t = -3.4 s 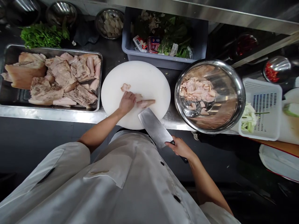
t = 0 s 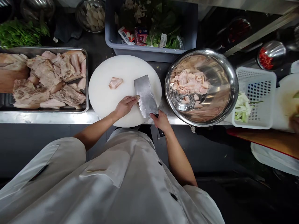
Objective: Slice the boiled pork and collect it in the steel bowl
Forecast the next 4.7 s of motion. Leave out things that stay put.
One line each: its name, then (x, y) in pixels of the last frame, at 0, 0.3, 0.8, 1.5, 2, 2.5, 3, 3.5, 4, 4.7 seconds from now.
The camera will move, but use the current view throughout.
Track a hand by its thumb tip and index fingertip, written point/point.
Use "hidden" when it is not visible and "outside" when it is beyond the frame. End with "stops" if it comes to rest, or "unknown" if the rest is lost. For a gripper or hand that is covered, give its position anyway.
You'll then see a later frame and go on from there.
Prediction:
steel cleaver: (147, 99) (149, 112) (144, 106) (145, 114) (153, 108) (150, 106) (144, 100) (141, 100) (157, 123) (153, 104)
left hand: (135, 103)/(138, 102) (135, 102)/(138, 102) (133, 102)/(136, 102) (132, 101)/(133, 104) (135, 101)/(138, 101) (137, 102)/(140, 101) (135, 102)/(137, 102) (135, 103)/(137, 101) (122, 88)/(122, 86) (139, 102)/(143, 100)
right hand: (152, 117)/(154, 119) (152, 126)/(155, 128) (148, 121)/(151, 123) (149, 128)/(152, 128) (156, 123)/(159, 125) (155, 121)/(157, 122) (149, 117)/(152, 119) (146, 115)/(148, 116) (165, 138)/(166, 138) (157, 120)/(160, 121)

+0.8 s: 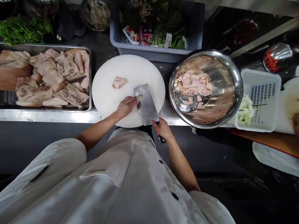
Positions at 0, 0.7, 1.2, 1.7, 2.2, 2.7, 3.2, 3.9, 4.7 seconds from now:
steel cleaver: (147, 106) (148, 115) (156, 108) (153, 107) (148, 101) (145, 100) (160, 124) (156, 105) (153, 109)
left hand: (136, 103)/(139, 102) (135, 101)/(136, 104) (138, 101)/(142, 101) (140, 102)/(143, 101) (139, 102)/(140, 103) (138, 104)/(140, 102) (125, 88)/(125, 85) (142, 102)/(146, 100) (141, 102)/(142, 102)
right hand: (151, 122)/(154, 124) (152, 129)/(154, 129) (159, 124)/(162, 126) (157, 122)/(160, 123) (152, 118)/(155, 120) (149, 116)/(151, 117) (167, 139)/(168, 139) (160, 121)/(163, 122) (156, 123)/(159, 124)

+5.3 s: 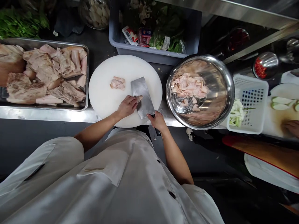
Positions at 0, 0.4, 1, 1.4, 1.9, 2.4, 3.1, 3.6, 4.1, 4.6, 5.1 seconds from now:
steel cleaver: (143, 100) (156, 129) (155, 102) (152, 99) (148, 98) (147, 103) (157, 127) (156, 116) (151, 111) (149, 112) (148, 115)
left hand: (138, 104)/(139, 103) (122, 83)/(123, 79) (141, 100)/(145, 99) (142, 100)/(145, 98) (140, 101)/(144, 99) (139, 101)/(140, 101) (132, 84)/(133, 84) (136, 104)/(139, 102) (137, 104)/(141, 103) (137, 104)/(140, 104) (136, 105)/(138, 105)
right hand: (147, 115)/(150, 117) (164, 143)/(166, 143) (158, 119)/(161, 121) (154, 115)/(159, 117) (151, 114)/(155, 117) (150, 118)/(153, 120) (166, 140)/(169, 141) (156, 131)/(160, 134) (154, 127)/(156, 129) (152, 125)/(154, 126) (151, 127)/(152, 128)

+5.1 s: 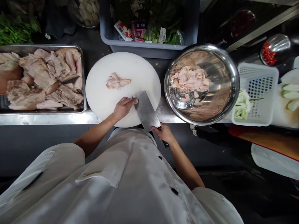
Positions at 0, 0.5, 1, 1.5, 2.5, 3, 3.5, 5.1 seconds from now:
steel cleaver: (148, 113) (149, 121) (157, 114) (124, 98) (211, 134) (184, 115) (136, 90) (138, 85)
small boiled pork strip: (136, 101) (134, 101) (130, 91) hidden hidden hidden hidden hidden
bunch of thin pork slices: (116, 82) (116, 82) (112, 81) (107, 76) hidden hidden hidden hidden
left hand: (134, 103)/(136, 104) (133, 100)/(133, 102) (114, 76)/(112, 74) (124, 82)/(118, 73) unknown
right hand: (151, 125)/(153, 126) (158, 134)/(162, 136) (157, 129)/(161, 131) (125, 109)/(129, 109) (204, 146)/(198, 148) (184, 132)/(182, 133) (140, 111)/(139, 108) (136, 104)/(139, 103)

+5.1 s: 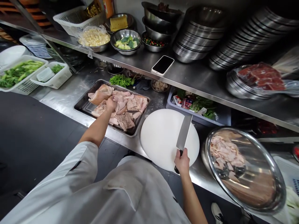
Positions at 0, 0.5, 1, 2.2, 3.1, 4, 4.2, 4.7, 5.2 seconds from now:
steel cleaver: (184, 135) (183, 135) (184, 135) (194, 150) (195, 149) (196, 150) (183, 159) (185, 151) (173, 150)
short brown pork piece: hidden hidden hidden (142, 101) (163, 119) stops
pale flat pork piece: hidden hidden hidden hidden hidden hidden (147, 115) (166, 124) (169, 119)
long thin pork strip: hidden hidden hidden hidden hidden (129, 98) (152, 106) (173, 119) (174, 107)
left hand: (116, 101)/(114, 97) (139, 115)/(141, 111) unknown
right hand: (178, 150)/(179, 149) (177, 150)/(178, 149) (178, 150)/(178, 150) (186, 163)/(186, 164) (186, 164)/(189, 168) (187, 165)/(189, 171) (189, 184)/(190, 186) (198, 170)/(194, 168) (188, 170)/(186, 171)

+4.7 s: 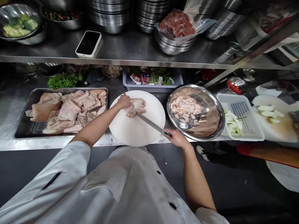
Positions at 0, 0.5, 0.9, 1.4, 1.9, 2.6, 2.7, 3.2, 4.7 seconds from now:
steel cleaver: (152, 124) (141, 129) (149, 118) (154, 129) (154, 144) (159, 130) (159, 128) (150, 126) (157, 129)
pale flat pork piece: (132, 108) (130, 102) stops
long thin pork strip: (135, 101) (122, 89) (144, 100) (135, 118) (142, 116) (142, 121) (141, 121) (140, 122) (146, 124)
left hand: (131, 105)/(129, 102) (125, 94)/(123, 94) (139, 106)/(137, 105) (125, 124)/(124, 122) (119, 113)/(119, 109) (136, 127)/(137, 128) (135, 128)/(135, 127) (135, 128)/(136, 125) (144, 123)/(146, 125)
right hand: (165, 134)/(162, 134) (156, 138)/(156, 140) (159, 131)/(160, 132) (158, 153)/(158, 150) (159, 163)/(161, 164) (167, 143)/(169, 146) (167, 141)/(169, 144) (163, 138)/(163, 137) (170, 147)/(169, 143)

